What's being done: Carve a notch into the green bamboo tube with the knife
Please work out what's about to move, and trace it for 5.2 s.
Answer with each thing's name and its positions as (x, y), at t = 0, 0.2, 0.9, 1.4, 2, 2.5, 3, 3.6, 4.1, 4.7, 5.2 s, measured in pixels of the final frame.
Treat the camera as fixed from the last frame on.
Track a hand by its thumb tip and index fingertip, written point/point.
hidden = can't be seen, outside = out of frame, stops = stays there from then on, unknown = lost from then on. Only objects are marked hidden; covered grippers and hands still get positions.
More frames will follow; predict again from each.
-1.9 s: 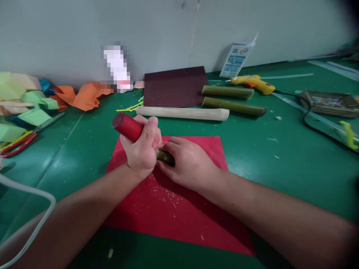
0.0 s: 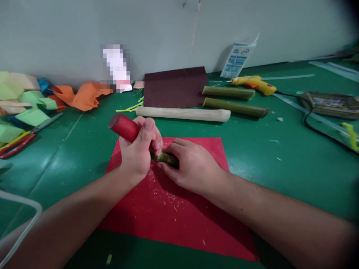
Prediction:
red-handled carving knife: (134, 134) (133, 136) (133, 135) (137, 130) (114, 117) (143, 103) (114, 127) (133, 143) (141, 149) (144, 158) (144, 157)
short green bamboo tube with notch: (163, 157) (163, 157) (163, 157) (165, 154) (164, 139) (153, 165) (159, 146) (167, 152) (172, 155) (173, 158) (173, 154)
left hand: (151, 116)/(151, 141) (149, 118)/(151, 143) (149, 117)/(154, 140) (164, 119)/(159, 136) (121, 96)/(140, 85) (153, 75)/(173, 91) (141, 109)/(148, 111) (158, 133)/(161, 144) (168, 141)/(167, 147) (169, 144)/(166, 151) (170, 147)/(165, 157)
right hand: (162, 162)/(167, 159) (162, 162)/(167, 159) (162, 162)/(166, 160) (167, 160)/(169, 153) (165, 154)/(160, 137) (152, 160)/(154, 153) (164, 144)/(174, 142) (169, 156)/(173, 155) (168, 160)/(169, 158) (164, 159)/(167, 155) (165, 156)/(171, 158)

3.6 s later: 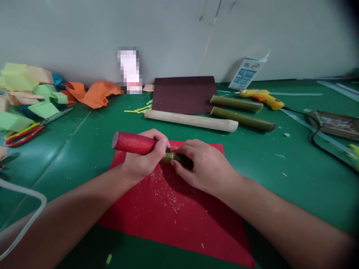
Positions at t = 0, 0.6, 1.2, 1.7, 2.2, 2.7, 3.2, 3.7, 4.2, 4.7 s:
red-handled carving knife: (142, 145) (149, 151) (151, 160) (152, 159) (144, 144) (149, 153) (143, 144) (152, 149) (151, 149) (153, 145)
short green bamboo tube with notch: (172, 157) (177, 160) (178, 163) (178, 159) (172, 156) (175, 159) (171, 157) (175, 159) stops
left hand: (167, 138)/(169, 148) (176, 146)/(174, 152) (177, 150)/(173, 156) (178, 152)/(171, 162) (171, 143)/(167, 156) (176, 148)/(171, 159) (171, 145)/(164, 158) (175, 150)/(169, 161) (177, 147)/(171, 158) (176, 144)/(172, 156)
right hand: (175, 161)/(178, 161) (174, 164)/(174, 162) (170, 163)/(172, 160) (171, 160)/(176, 163) (169, 160)/(176, 161) (169, 163)/(174, 158) stops

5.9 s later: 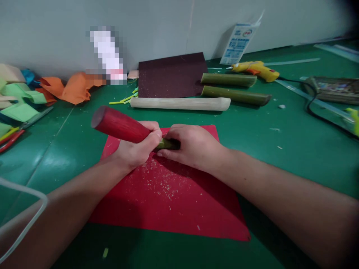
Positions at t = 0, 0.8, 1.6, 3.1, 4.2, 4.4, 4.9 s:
red-handled carving knife: (129, 129) (130, 135) (96, 144) (114, 121) (125, 151) (126, 155) (132, 158)
short green bamboo tube with notch: (165, 143) (166, 144) (157, 128) (153, 146) (162, 156) (165, 153) (169, 150)
left hand: (160, 130)/(153, 145) (163, 129)/(158, 143) (132, 112)/(144, 131) (138, 106)/(147, 128) (158, 146)/(160, 150) (160, 149)/(163, 154) (160, 149)/(163, 153)
right hand: (159, 152)/(167, 147) (161, 151)/(167, 145) (169, 142)/(161, 115) (160, 156)/(155, 127) (164, 159)/(163, 148) (163, 159)/(162, 147) (165, 157)/(165, 148)

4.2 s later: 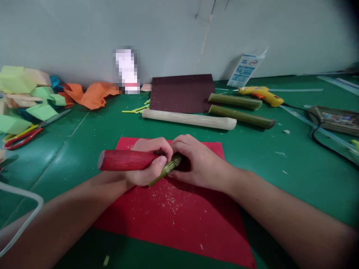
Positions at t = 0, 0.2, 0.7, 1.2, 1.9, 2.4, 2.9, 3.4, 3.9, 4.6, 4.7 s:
red-handled carving knife: (136, 161) (137, 164) (141, 167) (141, 166) (140, 160) (139, 156) (138, 157) (139, 154) (135, 150) (143, 146) (143, 147)
short green bamboo tube with notch: (168, 168) (171, 166) (175, 162) (175, 159) (169, 163) stops
left hand: (167, 159)/(168, 163) (169, 162)/(171, 167) (168, 162)/(170, 166) (179, 161)/(169, 167) (168, 153)/(169, 162) (167, 148)/(167, 158) (166, 149)/(168, 155) (164, 146)/(163, 154) (160, 144)/(161, 154) (168, 143)/(168, 154) (169, 143)/(167, 155)
right hand: (169, 171)/(169, 160) (169, 171)/(168, 159) (170, 169)/(171, 160) (170, 168)/(171, 159) (172, 166)/(173, 157) (171, 166)/(173, 155) (170, 166)/(172, 156) (170, 163)/(171, 153) (170, 163)/(173, 154) stops

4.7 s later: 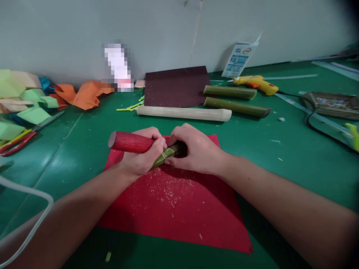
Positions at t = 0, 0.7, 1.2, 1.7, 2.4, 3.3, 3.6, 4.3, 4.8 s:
left hand: (164, 138)/(163, 150) (158, 133)/(163, 143) (167, 138)/(169, 145) (166, 136)/(168, 144) (164, 140)/(163, 152) (163, 136)/(164, 147) (167, 140)/(167, 148) (169, 144)/(164, 155) (161, 139)/(161, 152)

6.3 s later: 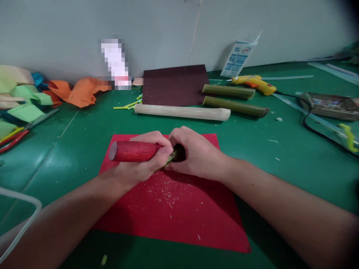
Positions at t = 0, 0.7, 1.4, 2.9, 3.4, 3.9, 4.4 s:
red-handled carving knife: (141, 152) (134, 149) (146, 131) (131, 131) (133, 127) (140, 136) (118, 131)
short green bamboo tube with notch: (170, 158) (165, 160) (161, 161) (160, 158) (159, 160) (165, 155) (164, 155)
left hand: (171, 148)/(169, 157) (163, 145)/(162, 159) (163, 133)/(163, 146) (158, 127)/(158, 134) (161, 123)/(159, 135) (167, 136)/(163, 140) (134, 117)/(146, 131)
right hand: (167, 163)/(172, 152) (167, 164)/(171, 153) (165, 166)/(171, 152) (164, 163)/(169, 152) (171, 161)/(168, 154) (168, 158)/(174, 151) (167, 164)/(159, 142)

